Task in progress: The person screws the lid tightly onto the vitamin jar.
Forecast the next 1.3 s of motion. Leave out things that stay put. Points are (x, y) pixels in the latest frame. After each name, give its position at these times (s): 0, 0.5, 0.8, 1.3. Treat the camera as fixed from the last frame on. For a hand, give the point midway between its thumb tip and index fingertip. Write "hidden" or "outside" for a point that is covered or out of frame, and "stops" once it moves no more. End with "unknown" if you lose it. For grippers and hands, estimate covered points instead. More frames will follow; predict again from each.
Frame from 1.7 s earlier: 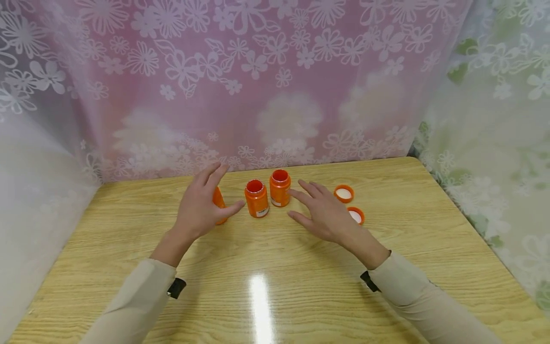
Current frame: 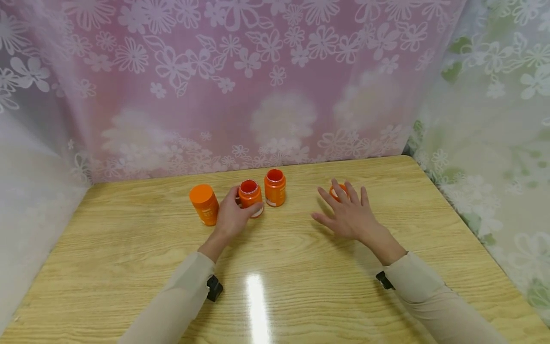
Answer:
orange vitamin jar: (251, 198) (252, 205) (256, 212) (266, 225)
left hand: (260, 194) (263, 203) (268, 210) (277, 223)
right hand: (322, 202) (328, 199) (333, 195) (333, 187)

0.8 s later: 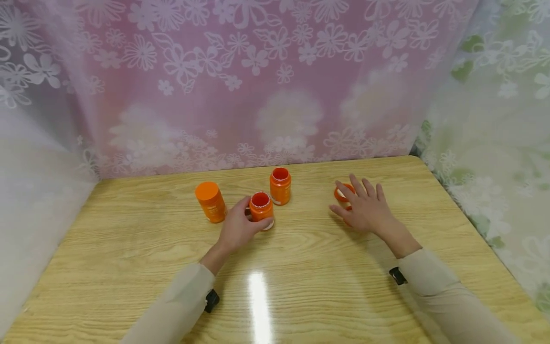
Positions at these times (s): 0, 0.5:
orange vitamin jar: (261, 210) (271, 223)
left hand: (273, 209) (282, 222)

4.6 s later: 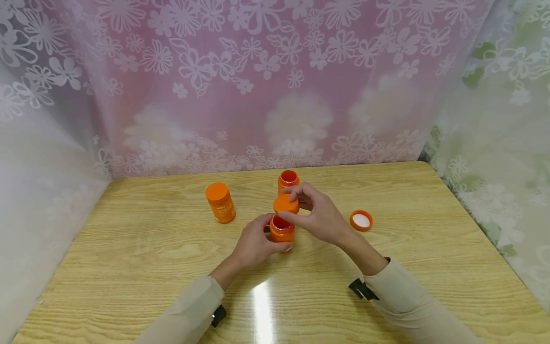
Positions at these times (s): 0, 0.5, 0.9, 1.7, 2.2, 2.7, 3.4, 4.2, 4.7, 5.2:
orange screw lid: (286, 205) (284, 211) (283, 216) stops
right hand: (292, 209) (293, 219) (291, 223) (287, 218) (281, 227) (282, 227) (282, 226) (283, 228) (279, 226) (278, 221)

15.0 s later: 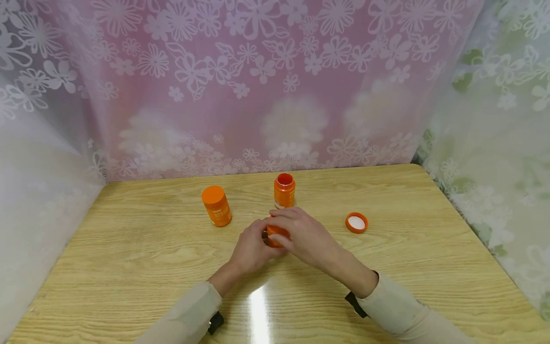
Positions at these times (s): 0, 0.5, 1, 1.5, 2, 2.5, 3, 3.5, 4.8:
orange vitamin jar: (275, 240) (274, 232) (258, 211) (255, 207) (255, 201) (254, 200) stops
orange screw lid: (276, 229) (273, 219) (256, 200) (254, 196) (253, 190) (251, 188) stops
left hand: (291, 236) (285, 231) (269, 211) (262, 207) (258, 197) (259, 196) (267, 183) (285, 182) (291, 183)
right hand: (274, 230) (285, 219) (310, 208) (326, 211) (338, 212) (341, 215) stops

